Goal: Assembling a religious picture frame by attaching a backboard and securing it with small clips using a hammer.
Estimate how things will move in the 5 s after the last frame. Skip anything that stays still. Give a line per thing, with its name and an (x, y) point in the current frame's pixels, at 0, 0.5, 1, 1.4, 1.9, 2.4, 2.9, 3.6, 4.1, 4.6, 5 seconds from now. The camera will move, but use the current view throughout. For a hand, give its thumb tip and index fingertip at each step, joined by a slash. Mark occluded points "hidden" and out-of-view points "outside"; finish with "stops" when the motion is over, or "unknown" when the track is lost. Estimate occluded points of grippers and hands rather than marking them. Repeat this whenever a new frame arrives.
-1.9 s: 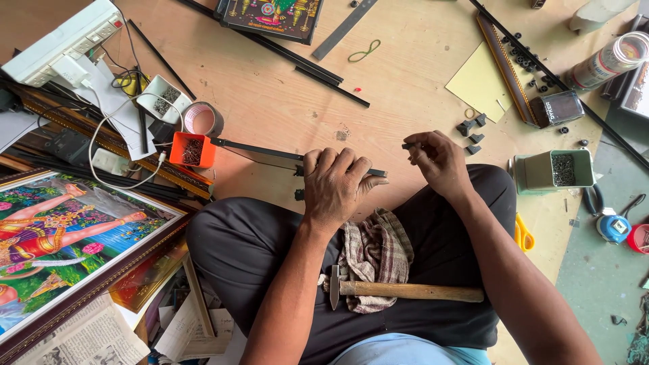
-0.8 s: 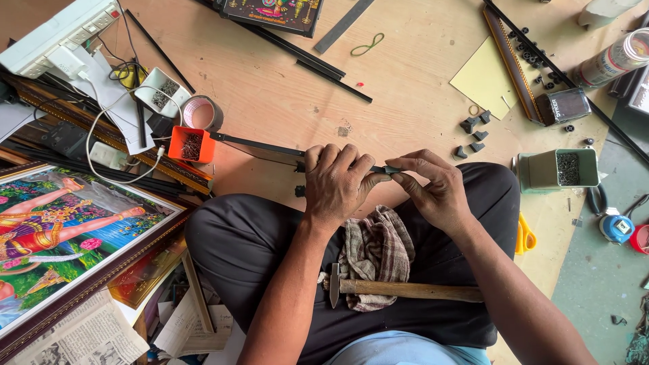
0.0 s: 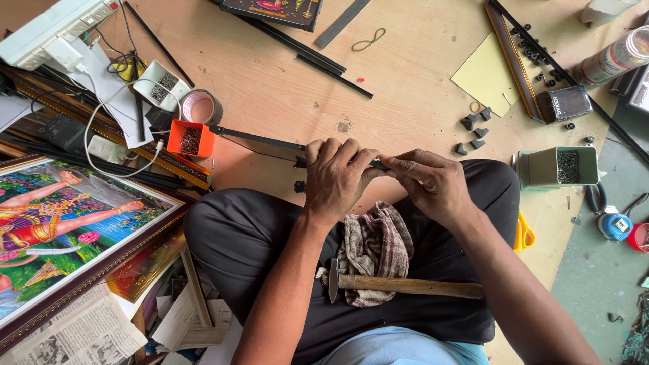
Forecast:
right hand: (392, 177)/(381, 160) (392, 171)/(386, 163) (539, 159)/(538, 146) (574, 173)/(572, 167) (570, 172)/(570, 164) (578, 176)/(570, 174) (588, 180)/(582, 177) (456, 155)/(462, 163) (426, 166)/(427, 161) (404, 168)/(406, 165) (400, 167)/(401, 164)

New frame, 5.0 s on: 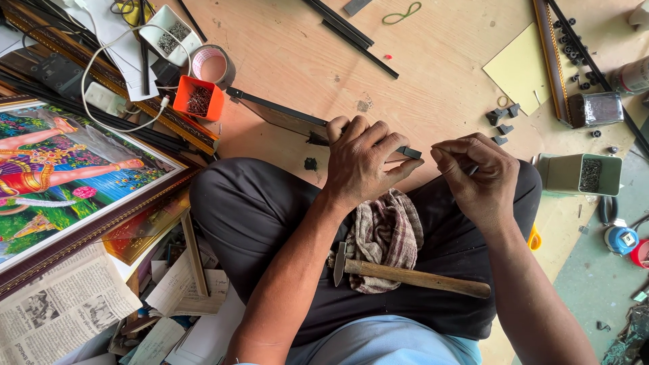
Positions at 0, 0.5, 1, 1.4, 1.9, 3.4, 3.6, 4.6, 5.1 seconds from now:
right hand: (434, 152)/(435, 148) (430, 154)/(433, 151) (432, 157)/(435, 156) (426, 157)/(430, 154) (420, 152)/(421, 149) (415, 167)/(415, 150) (417, 171)/(414, 152) (426, 204)/(447, 175) (400, 279)/(403, 248)

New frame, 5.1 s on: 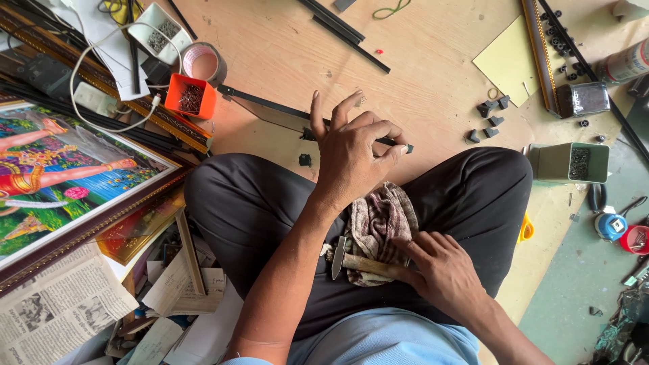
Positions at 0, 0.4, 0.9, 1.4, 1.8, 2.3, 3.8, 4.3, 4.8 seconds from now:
black-edged religious picture frame: (310, 122) (311, 121) (309, 122) (309, 118) (316, 117) (311, 115) (311, 120) (413, 120) (424, 136)
wooden-handled hammer: (408, 274) (416, 267) (479, 182) (487, 190) (466, 174) (530, 190) (404, 267) stops
small black corner clip: (409, 148) (410, 150) (407, 148) (409, 146) (409, 143) (410, 141) (406, 146) (315, 126) (341, 116)
left hand: (405, 149)/(400, 145) (407, 150)/(401, 146) (405, 148)/(399, 144) (408, 145)/(400, 142) (407, 145)/(398, 140) (404, 143)/(398, 133) (398, 151)/(391, 135) (340, 131)/(329, 121) (355, 127)/(351, 122)
right hand: (395, 269)/(396, 238) (405, 277)/(401, 253) (485, 204)/(489, 177) (493, 199)/(500, 175) (496, 199)/(499, 176) (509, 207)/(514, 188) (566, 164)/(563, 160) (578, 171)/(579, 166) (586, 170)/(585, 174)

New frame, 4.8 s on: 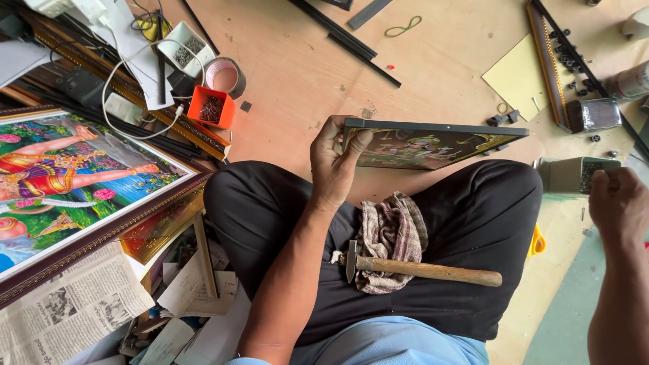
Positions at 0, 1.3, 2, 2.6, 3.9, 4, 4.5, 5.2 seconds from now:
black-edged religious picture frame: (434, 142) (386, 145) (419, 141) (422, 146) (435, 151) (438, 154) (436, 151) (433, 151)
wooden-handled hammer: (421, 270) (421, 270) (421, 270) (421, 270) (421, 270) (407, 277) (474, 178) (452, 153)
left hand: (367, 133)/(363, 128) (347, 127)/(349, 116) (345, 126)/(350, 117) (349, 132)/(348, 127) (367, 137)/(365, 133) (368, 137)/(365, 135) (371, 133)/(369, 133) (368, 129)/(366, 129)
right hand: (603, 182)/(603, 186) (399, 118)/(396, 114) (359, 125)/(355, 114) (356, 141)/(354, 123) (418, 281)/(410, 265) (422, 283)/(414, 265) (493, 198)/(498, 163) (498, 182)/(493, 149)

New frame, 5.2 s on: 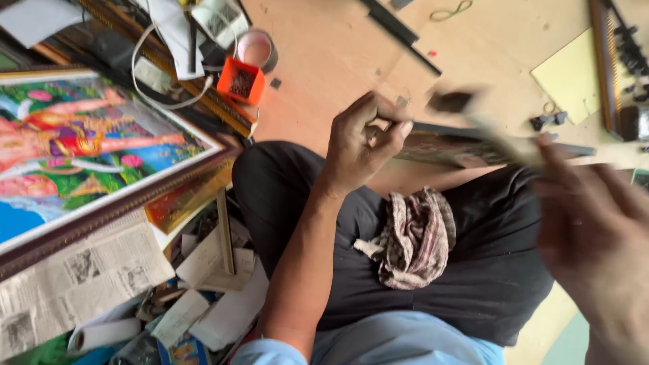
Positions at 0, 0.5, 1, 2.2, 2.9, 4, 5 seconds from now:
black-edged religious picture frame: (477, 147) (480, 142) (464, 132) (407, 132) (401, 125) (403, 119) (397, 124)
wooden-handled hammer: (512, 152) (502, 141) (440, 262) stops
small black corner clip: hidden (403, 115) (382, 95) (328, 102) (322, 90) (321, 87) (317, 91)
small black corner clip: hidden hidden hidden (529, 122) (526, 135) (495, 137) (489, 141)
left hand: (406, 119)/(404, 118) (396, 119)/(397, 108) (375, 97)/(381, 92) (505, 172)/(464, 136) (500, 143)/(461, 126) (485, 145)/(511, 120) (473, 146)/(488, 125)
right hand: (549, 186)/(549, 150) (511, 174)/(499, 137) (440, 271)/(444, 257) (523, 134)/(524, 123) (515, 138)/(520, 135) (507, 136)/(503, 133) outside

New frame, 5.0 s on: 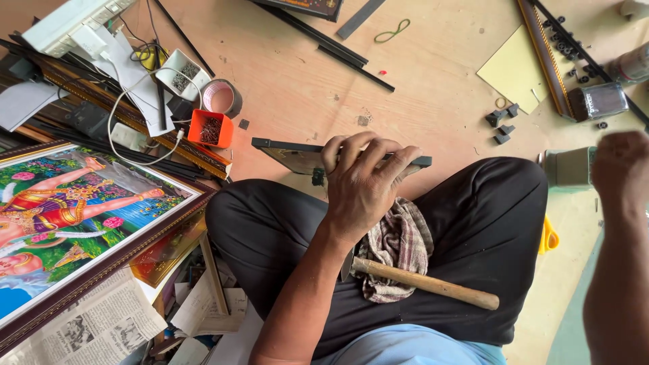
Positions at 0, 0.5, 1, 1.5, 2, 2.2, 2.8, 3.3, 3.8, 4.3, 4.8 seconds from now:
wooden-handled hammer: (419, 281) (419, 281) (419, 281) (419, 281) (419, 281) (419, 281) (419, 281) (419, 281) (419, 281) (425, 271) (558, 217)
small black corner clip: (424, 161) (422, 161) (421, 159) (417, 158) (415, 163) (413, 165) (403, 163) (413, 166) (423, 169) (421, 168) (416, 164)
left hand: (412, 167)/(418, 148) (413, 166)/(416, 149) (415, 166)/(413, 148) (427, 177)/(400, 150) (432, 175)/(395, 156) (429, 174)/(399, 153) (415, 172)/(404, 154) (418, 169)/(412, 164) (419, 172)/(412, 166) (419, 171)/(413, 166) (415, 165)/(406, 159)
right hand: (607, 150)/(602, 148) (589, 169)/(592, 163) (609, 166)/(614, 161) (549, 148)/(545, 150) (449, 148)/(455, 152) (424, 158)/(429, 154) (418, 163)/(421, 154) (425, 176)/(420, 160) (426, 209)/(447, 169) (413, 284)/(404, 256) (539, 234)/(542, 210)

